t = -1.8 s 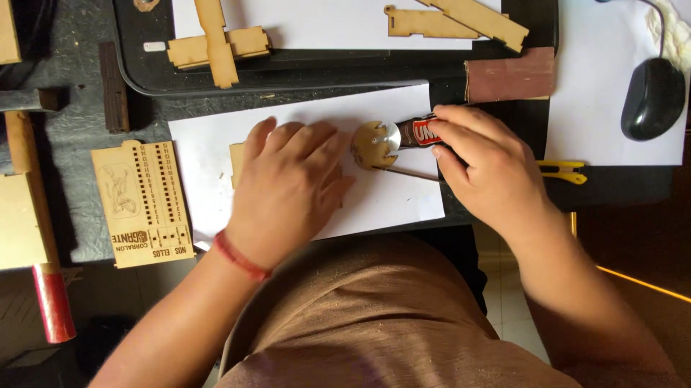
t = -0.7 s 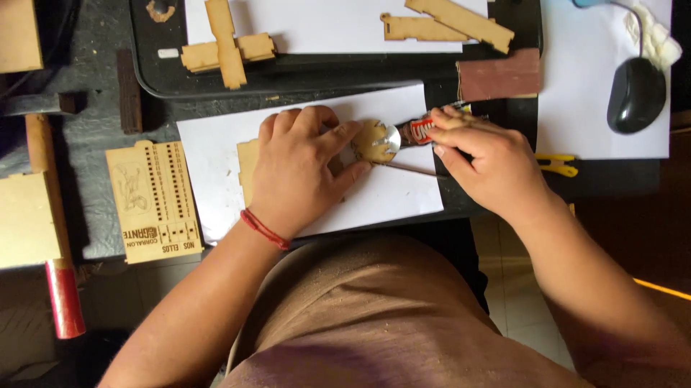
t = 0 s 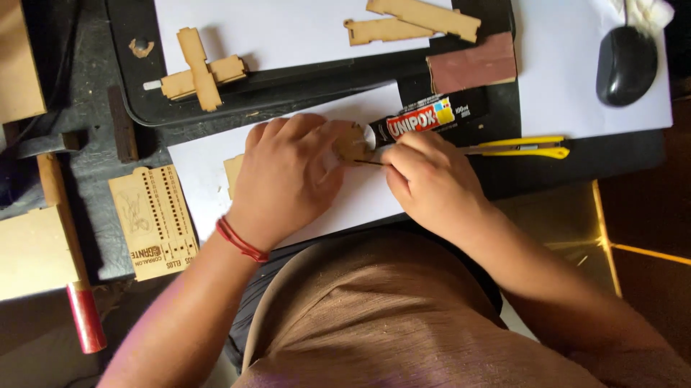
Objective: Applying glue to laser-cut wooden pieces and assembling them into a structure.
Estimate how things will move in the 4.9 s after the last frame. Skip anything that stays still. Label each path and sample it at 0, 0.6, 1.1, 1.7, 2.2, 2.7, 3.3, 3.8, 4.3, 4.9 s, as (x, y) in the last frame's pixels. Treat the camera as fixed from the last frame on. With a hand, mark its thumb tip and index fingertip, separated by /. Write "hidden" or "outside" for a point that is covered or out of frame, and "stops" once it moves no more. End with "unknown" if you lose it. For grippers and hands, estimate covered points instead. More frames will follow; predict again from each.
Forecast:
thin wooden glue applicator stick: (374, 163) (369, 171) (370, 168) (360, 159) (373, 169) (371, 164) (355, 153) (349, 155) (402, 152) (452, 174)
long notched wooden side strip: (424, 14) (424, 14) (424, 14) (424, 14) (424, 14) (424, 14) (424, 14) (424, 14) (424, 14) (454, 13)
left hand: (336, 165)/(346, 128) (371, 140)/(380, 135) (374, 142)/(379, 133) (370, 137)/(378, 131) (378, 124)/(380, 128) (353, 114)/(371, 128) (360, 120)/(373, 123) (361, 101)/(361, 111) outside (404, 6)/(399, 16)
right hand: (391, 163)/(394, 169) (383, 174)/(389, 175) (378, 179)/(383, 180) (370, 170)/(376, 172) (384, 166)/(383, 172) (384, 170)/(380, 176) (373, 163)/(365, 167) (369, 162)/(359, 165) (417, 168)/(410, 148) (470, 188)/(456, 171)

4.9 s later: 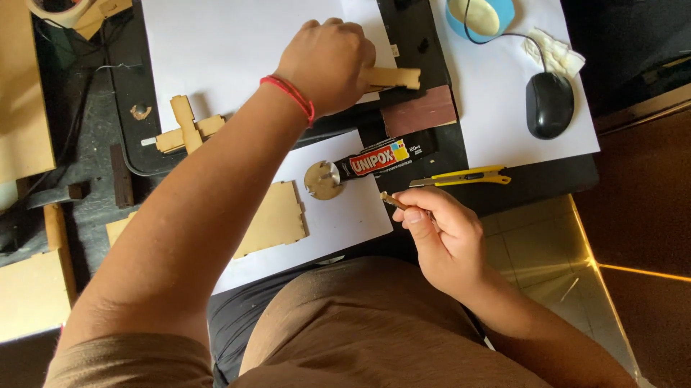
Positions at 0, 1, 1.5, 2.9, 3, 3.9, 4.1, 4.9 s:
thin wooden glue applicator stick: (397, 203) (309, 271) (291, 284) (291, 257) (291, 263) (294, 247) (293, 234) (305, 243)
long notched wooden side strip: (387, 78) (243, 269) (239, 283) (247, 283) (246, 283) (257, 290) stops
left hand: (356, 70)/(354, 77) (259, 290)/(257, 288) (256, 306)/(250, 313) (257, 309)/(252, 318) (256, 310)/(252, 317) (264, 318)/(261, 322) stops
right hand: (412, 214)/(402, 200) (322, 273)/(317, 262) (302, 285)/(296, 278) (300, 250)/(297, 249) (301, 252)/(298, 254) (305, 238)/(300, 240) (307, 232)/(305, 225) (314, 238)/(314, 237)

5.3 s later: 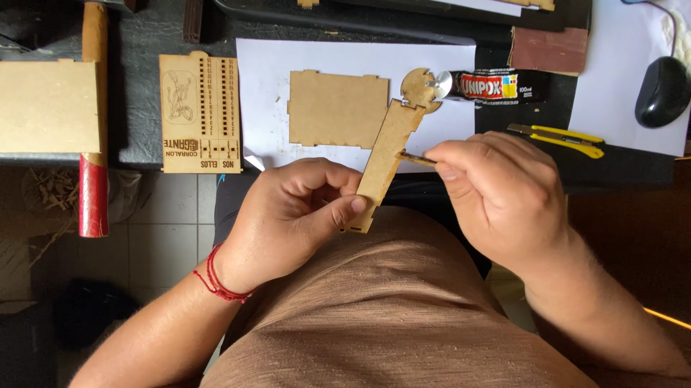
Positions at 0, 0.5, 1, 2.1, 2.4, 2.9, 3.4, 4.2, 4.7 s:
thin wooden glue applicator stick: (423, 161) (402, 198) (403, 196) (400, 213) (402, 217) (397, 223) (445, 118) (478, 30) (437, 95)
long notched wooden side strip: (383, 165) (386, 158) (384, 156) (381, 146) (385, 145) (384, 147) (364, 115) (366, 112) (353, 123)
left hand: (365, 201)/(360, 210) (363, 195)/(367, 195) (364, 195)/(368, 193) (368, 186)/(365, 186) (370, 188)/(364, 188) (372, 187)/(367, 191) (362, 147)/(357, 152) (361, 146)/(358, 152) (347, 157)/(347, 160)
right hand: (438, 157)/(434, 153) (416, 191)/(413, 190) (420, 193)/(415, 193) (416, 209)/(415, 207) (416, 214)/(415, 209) (415, 215)/(416, 210) (465, 133)/(456, 113) (493, 48)/(490, 42) (454, 118)/(440, 110)

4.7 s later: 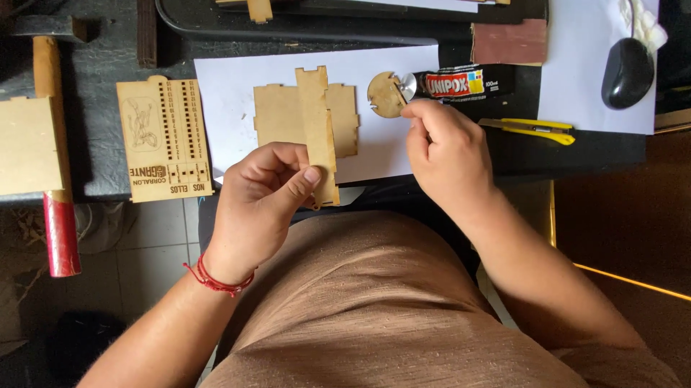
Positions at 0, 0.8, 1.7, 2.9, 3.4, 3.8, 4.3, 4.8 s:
thin wooden glue applicator stick: (403, 98) (398, 105) (423, 147) (371, 189) (387, 142) (370, 196) (380, 171) (374, 216)
long notched wooden side strip: (318, 136) (310, 139) (315, 139) (338, 158) (341, 166) (340, 167) (351, 168) (345, 156)
left hand: (316, 170)/(317, 173) (309, 172)/(309, 173) (314, 173)/(310, 176) (330, 191)/(320, 212) (332, 195)/(324, 217) (329, 199)/(343, 201) (335, 202)/(337, 203) (335, 191)/(330, 207)
right hand: (422, 120)/(407, 113) (407, 124)/(402, 115) (431, 148)/(411, 145) (388, 187)/(389, 186) (405, 142)/(406, 142) (387, 191)/(386, 186) (397, 166)/(398, 168) (391, 207)/(390, 209)

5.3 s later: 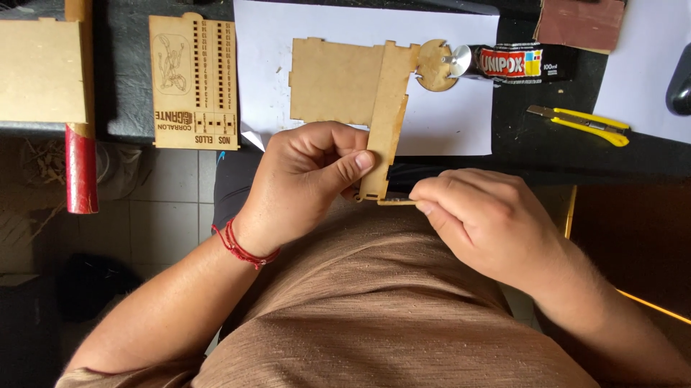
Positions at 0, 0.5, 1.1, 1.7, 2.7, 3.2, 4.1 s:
thin wooden glue applicator stick: (402, 202) (419, 171) (435, 144) (465, 100) (513, 95) (452, 124) (344, 150)
long notched wooden side strip: (388, 121) (393, 128) (398, 137) (397, 147) (350, 100) (337, 34) (359, 36)
left hand: (374, 154)/(360, 176) (379, 159)/(361, 183) (382, 170)/(373, 186) (379, 176)/(376, 187) (330, 131)/(342, 122) (303, 83)/(317, 78) (305, 26)/(307, 45)
right hand: (422, 195)/(419, 197) (438, 167)/(438, 166) (455, 144)/(459, 143) (489, 100)/(492, 97) (522, 105)/(520, 105) (454, 132)/(450, 116) (341, 163)/(340, 114)

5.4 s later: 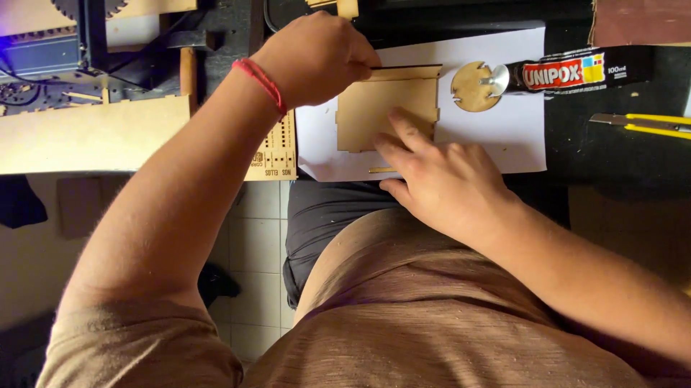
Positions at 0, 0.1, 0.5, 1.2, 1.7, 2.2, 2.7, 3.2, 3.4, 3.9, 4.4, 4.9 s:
thin wooden glue applicator stick: (384, 169) (385, 167) (385, 169) (386, 169) (420, 185) (443, 181) (451, 178) (481, 188) (488, 191) (499, 199) (490, 206) hidden
stack of dark-edged wooden strips: (258, 27) (258, 27) (258, 27) (258, 27) (258, 27) (258, 27) (258, 27) (258, 27) (258, 27) (258, 27) (258, 27) (283, 61)
left hand: (364, 68)/(360, 76) (365, 71)/(368, 78) (366, 66)/(371, 73) (283, 65)/(289, 72) (271, 79)/(266, 100) (345, 152)/(320, 170) (314, 81)/(331, 61) (330, 16)/(312, 33) (311, 11)/(310, 8) (211, 22)/(221, 31) (255, 55)/(246, 70) (284, 104)/(283, 114)
right hand: (385, 183)/(382, 137) (386, 183)/(383, 137) (388, 184)/(381, 137) (387, 187)/(380, 138) (417, 188)/(407, 149) (433, 184)/(427, 152) (439, 185)/(436, 153) (466, 194)/(466, 167) (473, 198)/(470, 170) (480, 204)/(478, 177) (470, 211)/(468, 183) (468, 194)/(461, 163)

